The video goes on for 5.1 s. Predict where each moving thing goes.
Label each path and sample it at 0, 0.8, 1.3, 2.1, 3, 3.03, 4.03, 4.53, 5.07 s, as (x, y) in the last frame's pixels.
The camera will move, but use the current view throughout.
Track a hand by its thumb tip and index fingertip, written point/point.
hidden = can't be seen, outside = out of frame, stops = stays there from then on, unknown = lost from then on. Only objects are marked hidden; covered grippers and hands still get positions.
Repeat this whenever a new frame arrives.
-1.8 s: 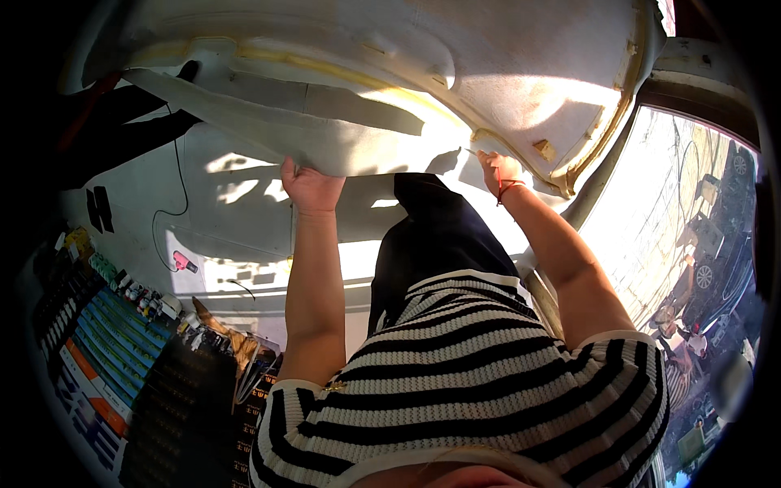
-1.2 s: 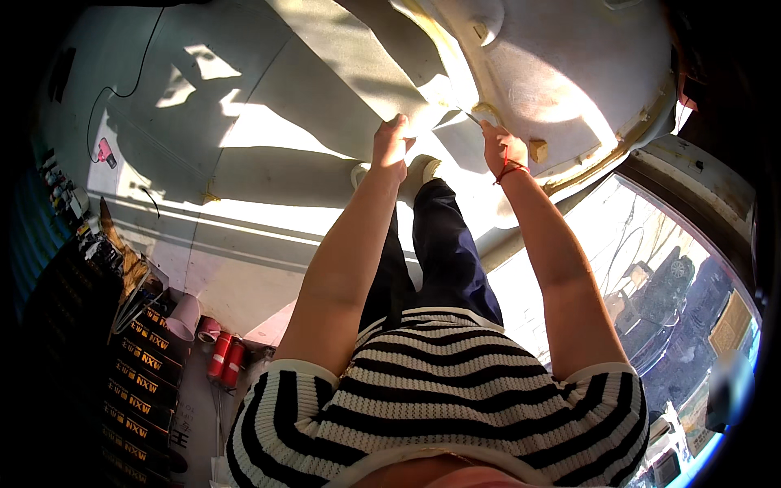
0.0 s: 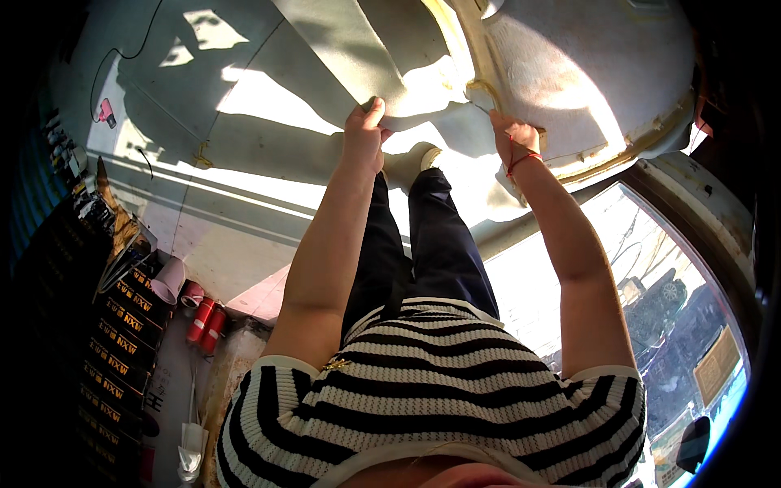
scissors: (483, 110) (494, 141) (495, 148) (488, 152) (496, 177) (495, 177) (508, 201) (522, 210) (518, 208)
long grey fabric strip: (360, 71) (352, 73) (399, 77) (430, 125) (415, 160) (415, 161) (405, 215) (419, 239) (450, 257)
left hand: (377, 100)/(380, 100) (356, 98)/(367, 96) (380, 86)/(399, 86) (462, 156)/(455, 148) (445, 191)/(440, 185) (444, 192)/(440, 186) (421, 236)/(418, 225) (413, 256)/(410, 239) (439, 276)/(429, 251)
right hand: (500, 123)/(497, 116) (502, 158)/(502, 151) (503, 156)/(500, 164) (498, 167)/(497, 165) (507, 187)/(507, 184) (507, 188)/(508, 184) (519, 218)/(519, 210) (529, 224)/(533, 220) (526, 217)/(526, 218)

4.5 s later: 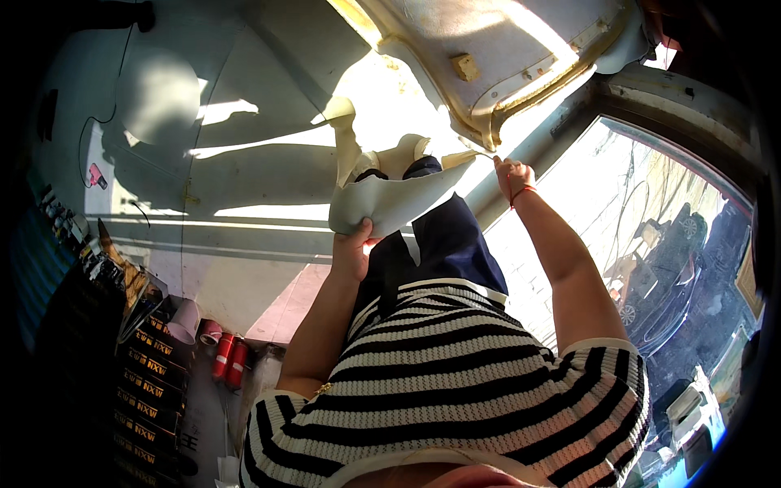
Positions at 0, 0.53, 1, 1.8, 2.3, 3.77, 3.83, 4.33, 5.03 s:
scissors: (487, 155) (483, 155) (489, 152) (497, 158) (502, 154) (510, 144) (511, 145) (512, 134) (528, 127)
long grey fabric strip: (372, 204) (402, 210) (441, 141) (433, 189) (460, 187) (511, 187) (512, 189) (526, 190) (526, 204)
left hand: (369, 221)/(365, 207) (393, 231)/(379, 210) (467, 151)/(453, 145) (450, 188)/(443, 185) (483, 203)/(480, 194) (506, 199)/(497, 191) (508, 200)/(499, 191) (540, 197)/(527, 191) (533, 217)/(518, 213)
right hand: (498, 167)/(503, 163) (494, 162)/(497, 164) (504, 159)/(504, 157) (513, 160)/(510, 156) (517, 150)/(509, 146) (518, 138)/(521, 128) (521, 140)/(521, 132) (524, 125)/(517, 123) (543, 120)/(541, 115)

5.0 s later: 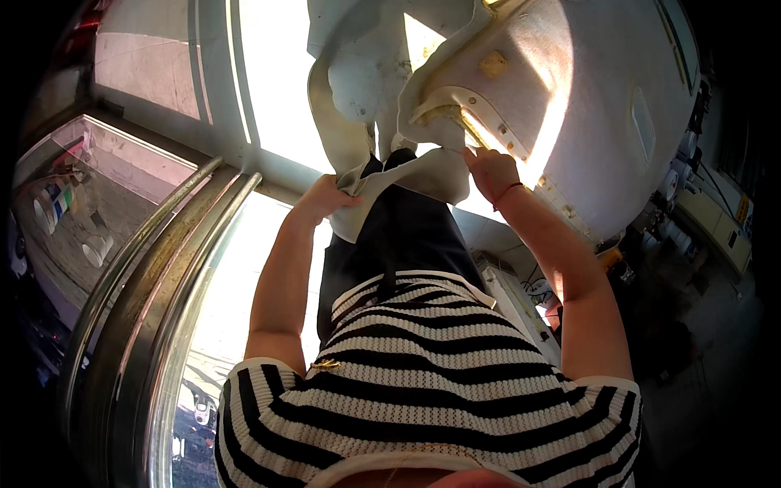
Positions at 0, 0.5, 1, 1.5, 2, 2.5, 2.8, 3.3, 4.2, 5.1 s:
scissors: (458, 151) (476, 170) (476, 170) (466, 159) (465, 158) (476, 160) (475, 167) (482, 168) (504, 192) (524, 213)
long grey fabric strip: (372, 189) (367, 189) (395, 183) (416, 153) (421, 165) (445, 178) (444, 197) (452, 205) (454, 220) (459, 229)
left hand: (365, 202)/(353, 190) (347, 200)/(341, 188) (347, 141)/(373, 145) (426, 182)/(411, 168) (417, 180)/(425, 181) (420, 178)/(427, 174) (420, 203)/(419, 202) (431, 211)/(425, 208) (431, 221)/(421, 215) (423, 223)/(410, 219)
right hand: (475, 162)/(477, 159) (491, 185)/(491, 180) (489, 184)/(488, 184) (475, 174)/(473, 177) (472, 177)/(473, 173) (489, 170)/(489, 171) (487, 177)/(488, 180) (491, 173)/(495, 176) (512, 197)/(513, 197) (534, 225)/(532, 214)

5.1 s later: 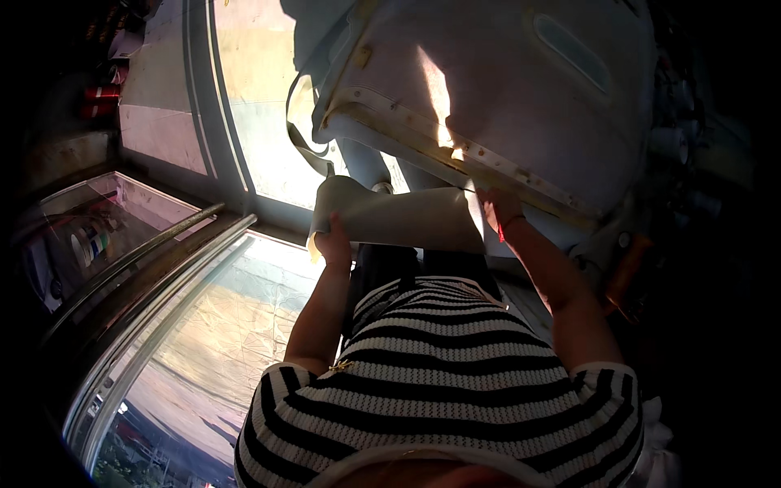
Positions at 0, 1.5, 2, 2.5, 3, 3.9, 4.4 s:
scissors: (470, 190) (450, 193) (462, 191) (475, 193) (482, 196) (501, 207) (528, 219)
long grey fabric strip: (384, 216) (412, 205) (424, 214) (428, 217) (434, 226) (439, 238) (438, 245)
left hand: (336, 210)/(334, 214) (397, 221)/(397, 216) (401, 224)/(398, 217) (405, 226)/(402, 218) (407, 227)/(405, 221) (401, 242)/(402, 235) (395, 246)/(395, 242)
right hand: (485, 200)/(481, 191) (468, 206)/(466, 206) (478, 193)/(476, 195) (481, 197)/(487, 198) (490, 199)/(492, 199) (511, 215)/(513, 213) (535, 226)/(537, 227)

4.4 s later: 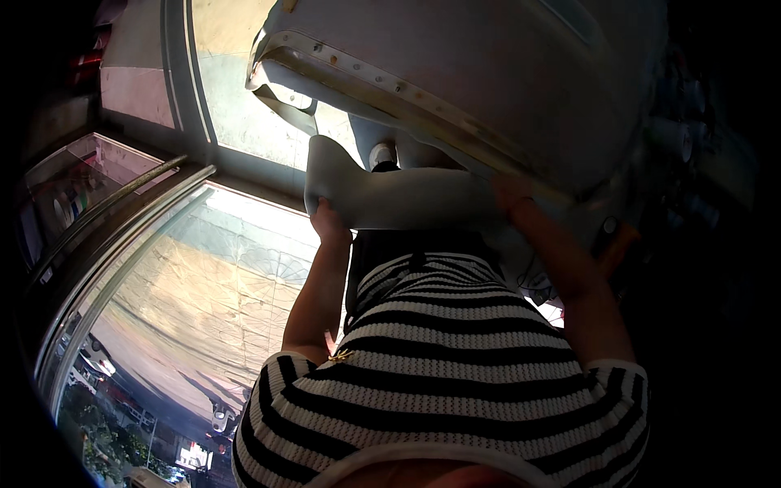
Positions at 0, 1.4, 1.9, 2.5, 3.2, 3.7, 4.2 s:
scissors: (486, 178) (504, 185) (503, 189) (522, 194) (544, 202) (553, 206) (565, 208)
long grey fabric strip: (372, 198) (485, 212) (479, 204) (489, 214) (509, 246) (513, 263) (512, 268)
left hand: (321, 196)/(326, 192) (463, 199)/(485, 200) (479, 212)/(474, 212) (481, 221)/(474, 223) (495, 259)/(482, 257) (500, 274)/(488, 267) (490, 290)/(480, 283)
right hand: (492, 187)/(496, 189) (511, 190)/(512, 191) (511, 193)/(513, 194) (535, 200)/(532, 197) (555, 205)/(551, 204) (563, 207)/(560, 206) (573, 210)/(569, 206)

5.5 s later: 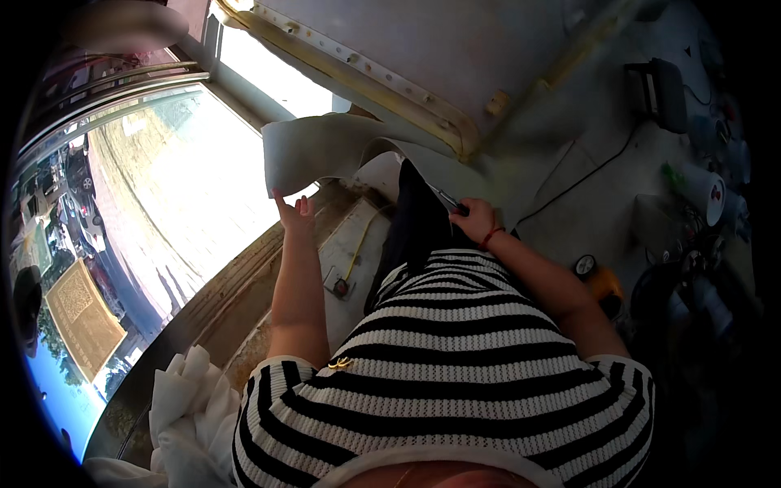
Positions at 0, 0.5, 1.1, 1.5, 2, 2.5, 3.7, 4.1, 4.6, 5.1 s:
scissors: (453, 204) (456, 211) (465, 230) (476, 233) (472, 239) (458, 251) (402, 129) (403, 132) (426, 151) (444, 163)
long grey fabric strip: (320, 146) (375, 139) (392, 170) (393, 166) (367, 146) (365, 156) (371, 150) (370, 148) (378, 157) (379, 164)
left hand: (274, 188)/(290, 195) (413, 157)/(409, 167) (410, 216)/(406, 223) (403, 183)/(401, 190) (382, 159)/(381, 161) (372, 167)/(375, 164) (390, 170)/(391, 168) (390, 171)/(390, 169) (391, 180)/(392, 177) (388, 188)/(389, 185)
right hand: (452, 217)/(458, 211) (448, 230)/(455, 227) (463, 248)/(469, 244) (472, 252)/(477, 248) (461, 256)/(464, 255) (450, 269)/(452, 266) (415, 131)/(422, 127) (422, 139)/(419, 130) (443, 160)/(438, 149) (455, 172)/(460, 166)

